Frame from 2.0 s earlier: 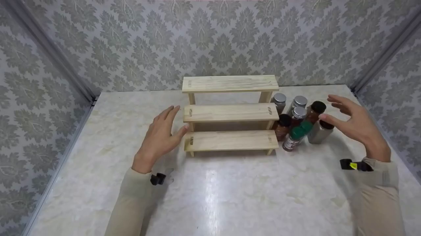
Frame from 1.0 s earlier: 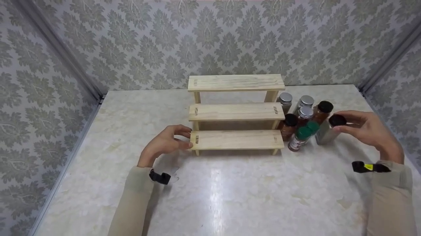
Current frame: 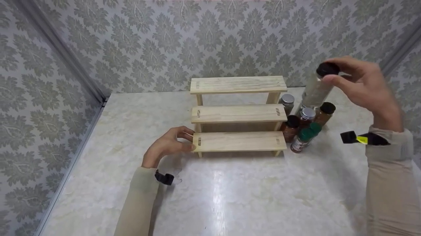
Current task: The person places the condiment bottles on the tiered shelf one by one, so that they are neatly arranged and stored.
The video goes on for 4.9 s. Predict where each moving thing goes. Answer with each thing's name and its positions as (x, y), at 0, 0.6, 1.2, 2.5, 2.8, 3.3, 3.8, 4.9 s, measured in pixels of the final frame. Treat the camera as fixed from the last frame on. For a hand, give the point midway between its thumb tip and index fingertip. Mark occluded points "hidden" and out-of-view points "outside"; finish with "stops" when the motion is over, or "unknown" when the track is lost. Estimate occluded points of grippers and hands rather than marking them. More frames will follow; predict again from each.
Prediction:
black-capped jar of gray-green spice: (319, 86) (267, 57) (227, 63) (210, 72) stops
right hand: (319, 71) (264, 41) (220, 49) (217, 52) (248, 60) (283, 86) (304, 113) (312, 126)

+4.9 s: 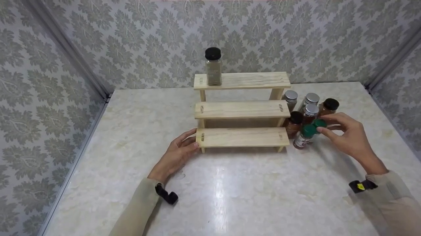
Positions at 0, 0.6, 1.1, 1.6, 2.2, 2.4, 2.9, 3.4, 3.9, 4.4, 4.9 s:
green-capped shaker of dark seasoning: (318, 127) (318, 127) (322, 125) (326, 101) (287, 73) (271, 68) (245, 62) (235, 66) stops
right hand: (315, 122) (313, 124) (320, 117) (326, 92) (284, 62) (268, 56) (240, 50) (229, 52) (226, 55) (234, 49) (262, 58)

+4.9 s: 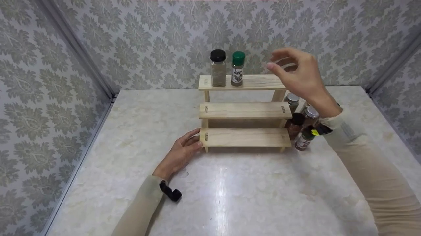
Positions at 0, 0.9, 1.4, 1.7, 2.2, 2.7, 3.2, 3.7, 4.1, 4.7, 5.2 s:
green-capped shaker of red seasoning: (305, 139) (305, 139) (305, 139) (305, 139) (305, 138) (309, 131) (312, 113) (297, 92) (279, 79) (262, 68) (259, 69)
right hand: (265, 60) (301, 103) (305, 126) (303, 129) (303, 130) (308, 123) (313, 104) (296, 80) (276, 67) (258, 55) (255, 55)

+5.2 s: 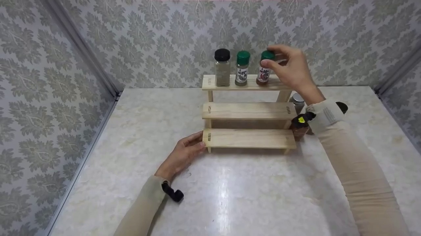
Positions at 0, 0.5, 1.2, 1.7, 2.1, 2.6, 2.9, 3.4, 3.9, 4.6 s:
black-capped jar of red spice: (300, 130) (300, 130) (300, 130) (300, 130) (300, 127) (300, 128) (300, 128) (307, 123) (316, 108) (301, 75)
right hand: (260, 55) (271, 51) (303, 78) (304, 108) (300, 117) (298, 119) (298, 118) (306, 113) (317, 97) (300, 62)

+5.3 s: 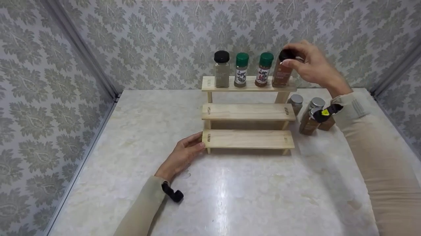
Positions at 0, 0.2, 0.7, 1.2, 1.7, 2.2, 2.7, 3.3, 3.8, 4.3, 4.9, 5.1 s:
black-capped jar of orange-brown spice: (328, 120) (328, 120) (328, 120) (328, 120) (328, 120) (328, 120) (330, 118) (333, 114) (346, 103) (334, 91) (284, 85) (272, 85)
right hand: (278, 55) (278, 56) (280, 54) (290, 52) (320, 71) (331, 87) (329, 105) (332, 103) (346, 90) (333, 76) (283, 70) (270, 70)

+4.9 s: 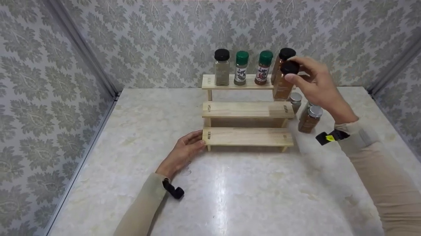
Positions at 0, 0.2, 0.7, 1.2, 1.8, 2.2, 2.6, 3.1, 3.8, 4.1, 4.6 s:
black-capped jar of orange-brown spice: (284, 81) (273, 81) (249, 81) (233, 87) (223, 96) stops
right hand: (282, 68) (270, 68) (245, 68) (228, 75) (217, 83) (216, 86) (216, 86) (230, 78) (291, 77) (302, 84) (309, 99)

